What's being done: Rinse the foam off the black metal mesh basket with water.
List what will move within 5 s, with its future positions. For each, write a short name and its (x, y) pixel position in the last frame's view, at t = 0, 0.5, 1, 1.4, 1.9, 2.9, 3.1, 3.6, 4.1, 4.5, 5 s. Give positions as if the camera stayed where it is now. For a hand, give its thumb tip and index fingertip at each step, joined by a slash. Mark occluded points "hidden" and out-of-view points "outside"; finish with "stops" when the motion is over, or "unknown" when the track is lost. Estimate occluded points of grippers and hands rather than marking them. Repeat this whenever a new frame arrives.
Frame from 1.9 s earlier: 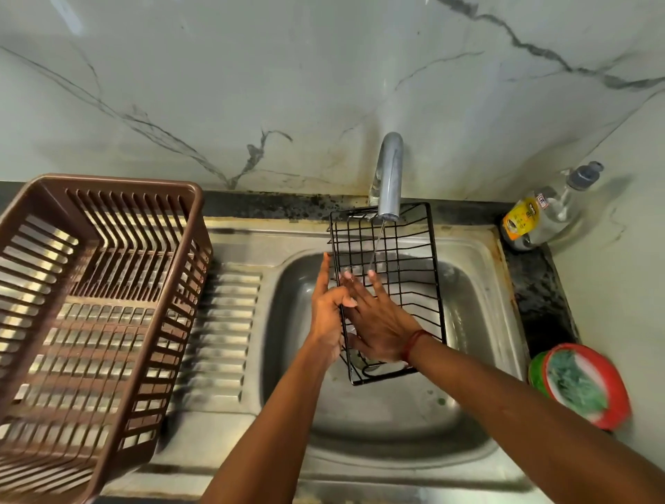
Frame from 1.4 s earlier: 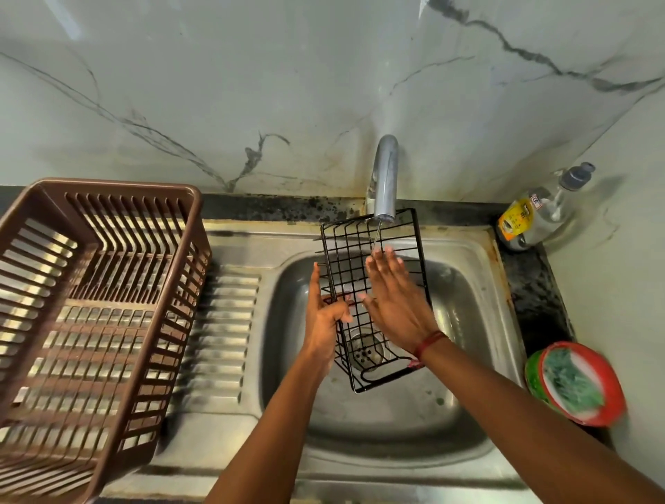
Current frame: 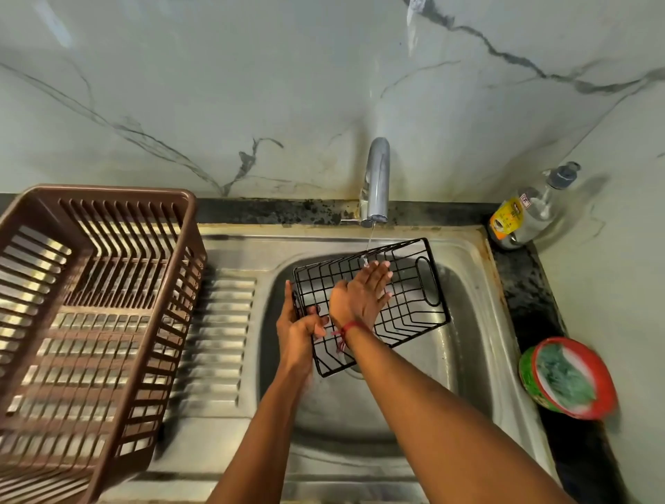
black metal mesh basket: (371, 303) (362, 295) (360, 291) (367, 317) (350, 331) (366, 301) (362, 296) (362, 298) (358, 305) (370, 312) (374, 307)
left hand: (323, 334)/(297, 285) (311, 331)/(298, 280) (313, 336)/(292, 283) (318, 342)/(288, 293) (315, 318)/(299, 318) (338, 281)/(299, 275) (340, 280)/(302, 273) (330, 296)/(300, 286) (302, 317)/(303, 320) (303, 300)/(318, 312) (366, 294)/(332, 305)
right hand: (347, 283)/(379, 263) (356, 263)/(382, 263) unknown

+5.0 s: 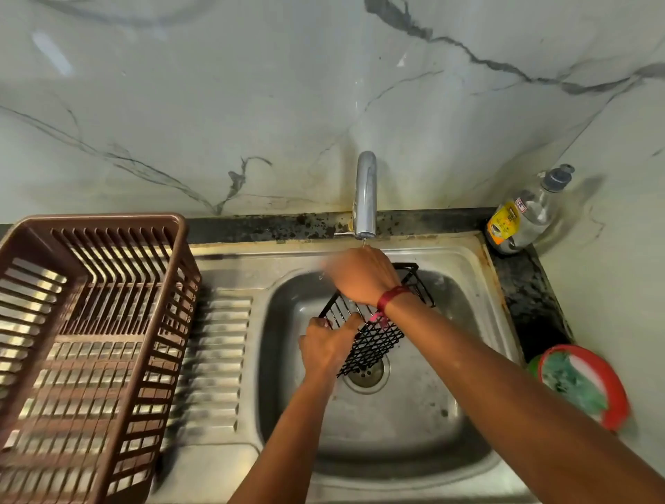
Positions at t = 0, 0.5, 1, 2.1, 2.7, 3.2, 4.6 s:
black metal mesh basket: (372, 322) (368, 324) (361, 320) (343, 298) (341, 304) (360, 313) (357, 320)
left hand: (362, 310)/(330, 321) (354, 317)/(340, 340) (330, 327)/(326, 337) (326, 287)/(277, 270) (322, 298)/(281, 282) (293, 302)/(308, 305) (336, 320)/(329, 348)
right hand: (325, 257)/(350, 278) (313, 292)/(316, 264) (362, 255)/(365, 258) (368, 260)/(358, 262) (329, 240)/(314, 247) (385, 260)/(406, 288) (314, 276)/(313, 258)

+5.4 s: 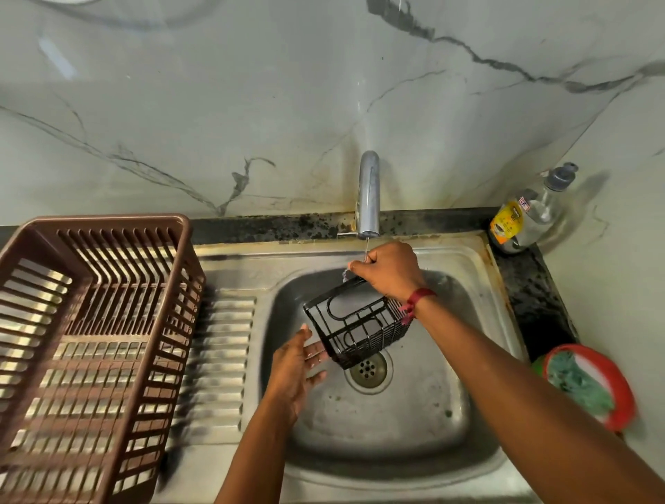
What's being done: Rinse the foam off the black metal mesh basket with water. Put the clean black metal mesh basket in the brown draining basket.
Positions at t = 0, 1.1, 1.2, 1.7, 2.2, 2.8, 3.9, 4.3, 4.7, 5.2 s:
black metal mesh basket: (359, 320) (355, 311) (353, 311) (343, 300) (327, 300) (314, 329) (322, 343) (333, 354) (304, 381) (192, 355)
left hand: (306, 326)/(317, 334) (363, 336)/(322, 329) (360, 338)/(320, 331) (345, 320)/(318, 328) (330, 326)/(302, 329) (319, 347)/(284, 353) (322, 360)/(286, 357) (338, 377)/(281, 336) (225, 386)/(222, 328) (94, 339)/(123, 313)
right hand: (350, 261)/(371, 278) (331, 253)/(357, 222) (313, 273)/(343, 229) (325, 314)/(328, 268) (344, 324)/(352, 282) (382, 305)/(380, 287) (358, 285)/(359, 271) (395, 309)/(380, 297) (384, 345)/(380, 307) (270, 358)/(285, 290)

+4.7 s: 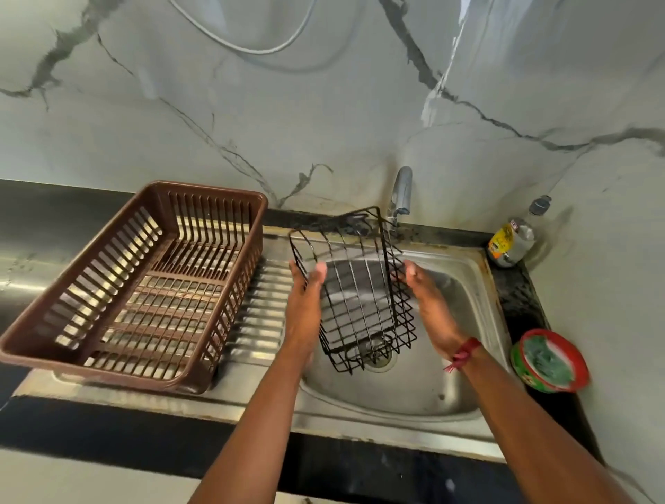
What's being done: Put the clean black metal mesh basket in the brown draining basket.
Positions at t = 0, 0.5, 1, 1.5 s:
black metal mesh basket: (351, 289) (302, 238) (148, 250) (146, 290)
left hand: (321, 254)/(297, 255) (262, 210)/(261, 213) (118, 213)/(140, 224) (125, 266)/(128, 257)
right hand: (408, 268)/(404, 258) (353, 235)/(356, 217) (155, 264)/(196, 219) (151, 307)/(185, 268)

